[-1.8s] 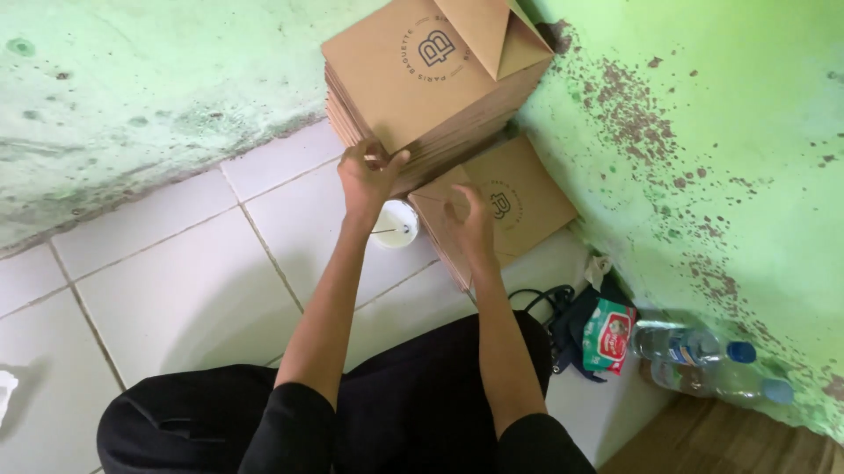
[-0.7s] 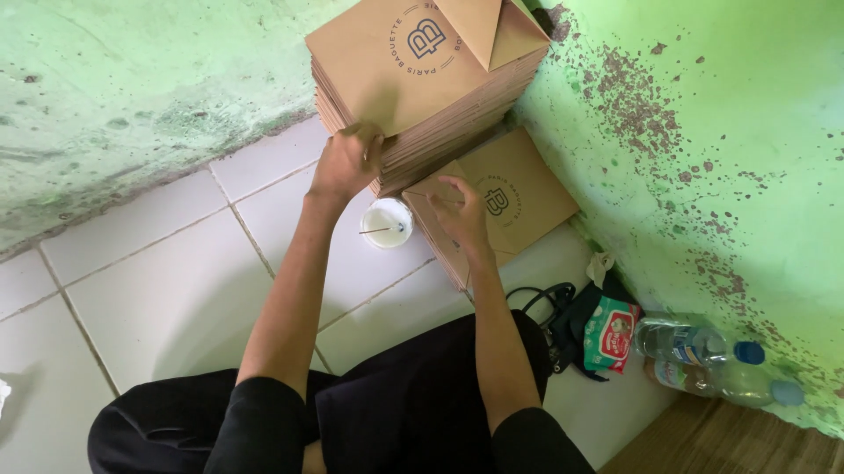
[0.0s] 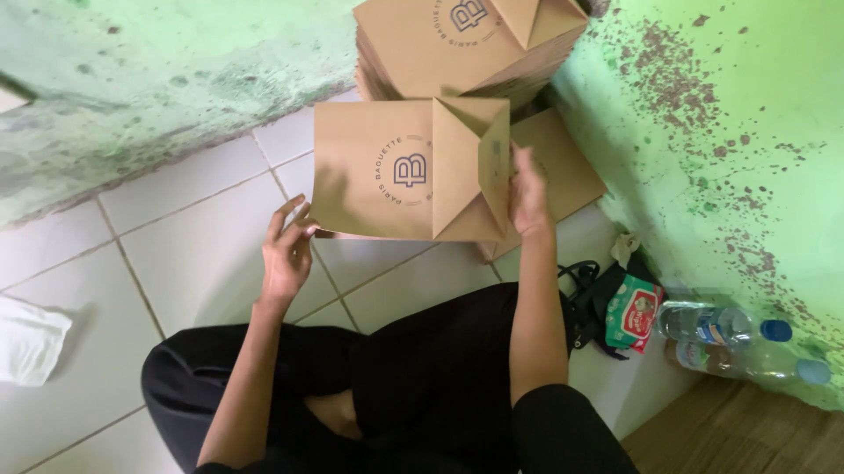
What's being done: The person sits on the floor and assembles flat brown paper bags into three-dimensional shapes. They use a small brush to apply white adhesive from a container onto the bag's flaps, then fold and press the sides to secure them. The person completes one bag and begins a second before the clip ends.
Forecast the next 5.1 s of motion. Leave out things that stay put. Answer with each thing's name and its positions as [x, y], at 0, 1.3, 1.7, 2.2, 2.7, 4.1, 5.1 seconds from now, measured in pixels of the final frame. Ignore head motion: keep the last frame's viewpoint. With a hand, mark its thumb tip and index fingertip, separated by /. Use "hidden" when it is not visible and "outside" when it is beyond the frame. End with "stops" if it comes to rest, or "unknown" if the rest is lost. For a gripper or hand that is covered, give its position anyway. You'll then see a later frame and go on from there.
brown paper bag with logo: [410, 169] [259, 207] [287, 221] [291, 224] [328, 230] [319, 235] [329, 234]
thin glue brush: [406, 201] [406, 201] [406, 201] [406, 201] [406, 201] [406, 201] [436, 189]
left hand: [303, 223]/[317, 227] [299, 272]/[283, 267] [308, 280]/[304, 276] [316, 294]/[285, 233] [340, 290]/[323, 243] [364, 299]/[360, 277] [369, 308]/[351, 291]
right hand: [525, 143]/[501, 135] [333, 255]/[334, 235] [355, 268]/[352, 255] [361, 277]/[345, 252] [359, 282]/[366, 241] [392, 216]/[396, 196] [435, 181]/[442, 176]

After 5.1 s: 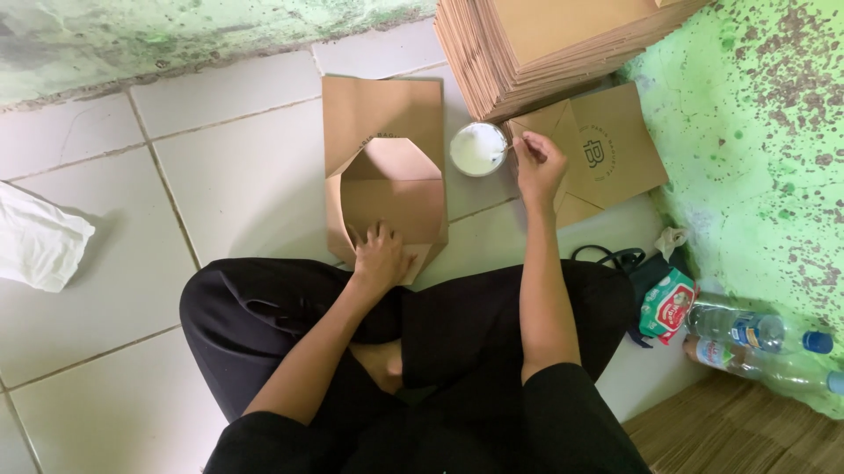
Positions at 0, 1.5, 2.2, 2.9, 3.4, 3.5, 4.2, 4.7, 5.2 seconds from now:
thin glue brush: [512, 146] [516, 145] [510, 143] [390, 190] [363, 210] [365, 197] [363, 188] [397, 199] [397, 197]
left hand: [411, 260]/[395, 240] [436, 264]/[402, 242] [437, 264]/[401, 241] [431, 271]/[399, 242] [434, 278]/[399, 237] [431, 279]/[398, 242] [435, 284]/[397, 244] stops
right hand: [515, 138]/[522, 133] [521, 138]/[529, 141] [516, 134]/[525, 140] [405, 183]/[413, 178] [366, 207]/[376, 203] [367, 198]/[378, 196] [368, 193]/[379, 196] [401, 195]/[412, 193] [398, 194]/[412, 195]

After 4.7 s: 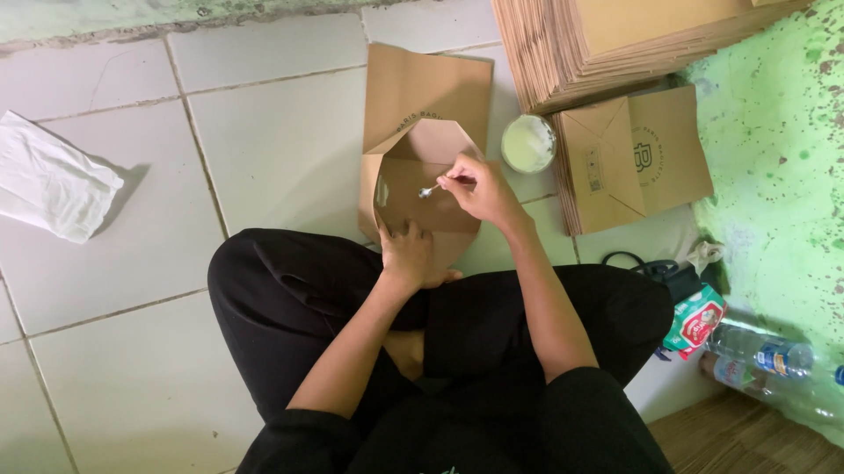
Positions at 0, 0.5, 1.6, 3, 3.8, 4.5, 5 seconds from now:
thin glue brush: [437, 186] [437, 184] [400, 182] [443, 183] [420, 177] [397, 179] [400, 178]
right hand: [441, 182]/[452, 181] [437, 180]/[452, 183] [401, 184]/[414, 186] [443, 187]/[460, 191] [424, 177]/[440, 184] [397, 183]/[410, 187] [403, 180]/[418, 187]

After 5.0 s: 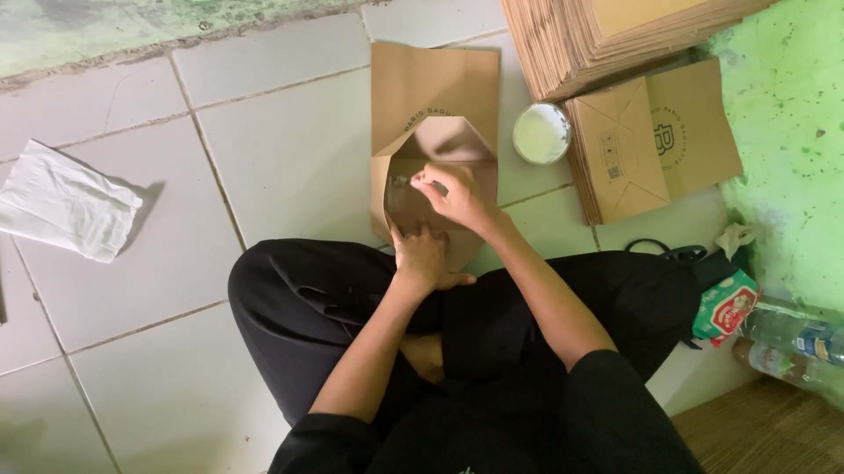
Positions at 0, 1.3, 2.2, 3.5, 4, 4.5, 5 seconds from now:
thin glue brush: [410, 180] [561, 142] [522, 158] [480, 201] [477, 204] [484, 191] [486, 184]
left hand: [474, 282]/[442, 237] [468, 244]/[445, 240] [496, 242]/[444, 233] [496, 244]/[447, 232] stops
right hand: [414, 182]/[429, 188] [561, 135]/[570, 138] [552, 143]/[563, 144] [478, 207]/[493, 210] [474, 200]/[496, 206] [484, 190]/[502, 200] [485, 179]/[503, 192]

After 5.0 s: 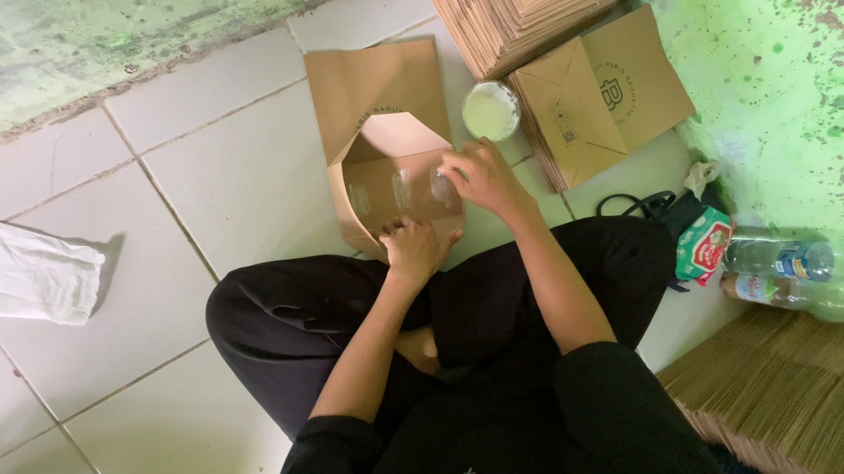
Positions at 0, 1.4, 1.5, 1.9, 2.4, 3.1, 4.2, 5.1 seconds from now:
thin glue brush: [443, 172] [440, 168] [439, 173] [448, 168] [499, 125] [503, 129] [503, 129] [488, 131]
left hand: [462, 233]/[417, 232] [459, 236]/[424, 218] [458, 234]/[423, 217] [458, 239]/[423, 220] [453, 238]/[419, 230] [455, 245]/[405, 227] [453, 243]/[404, 227] [472, 254]/[424, 221]
right hand: [441, 168]/[461, 177] [441, 167]/[461, 176] [441, 176]/[459, 183] [448, 153]/[462, 159] [509, 118]/[515, 115] [423, 175]/[410, 164] [429, 174]/[415, 165] [471, 134]/[463, 135]

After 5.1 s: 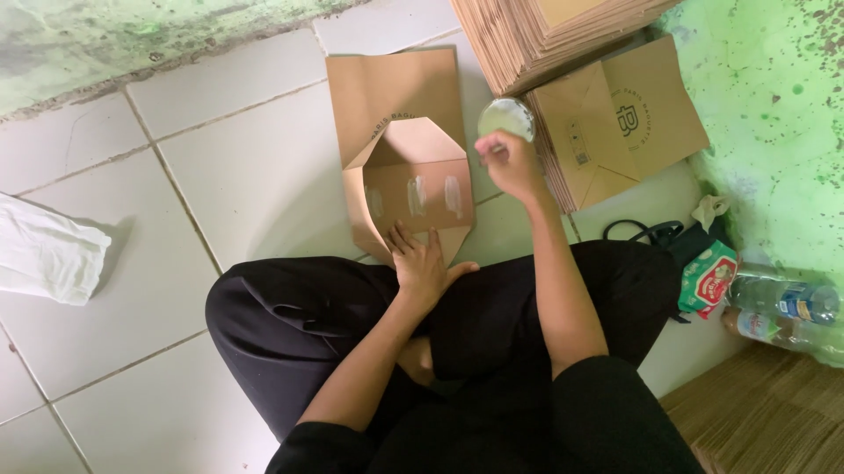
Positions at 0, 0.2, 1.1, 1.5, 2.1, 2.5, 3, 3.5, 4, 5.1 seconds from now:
brown paper bag with logo: [401, 153] [402, 154] [405, 165] stops
left hand: [475, 268]/[430, 230] [474, 268]/[430, 230] [372, 199]/[374, 186] [382, 221]/[384, 188] [366, 220]/[365, 173] [371, 244]/[350, 160] [353, 254]/[362, 171] [373, 231]/[365, 171] [379, 220]/[379, 174] [373, 220]/[391, 185]
right hand: [485, 149]/[477, 149] [469, 187]/[463, 173] [453, 203]/[446, 179] [452, 194]/[435, 172] [437, 179]/[423, 159] [369, 206]/[343, 177] [361, 258]/[352, 237] [373, 219]/[368, 175] [398, 255]/[383, 239] [447, 243]/[438, 211]

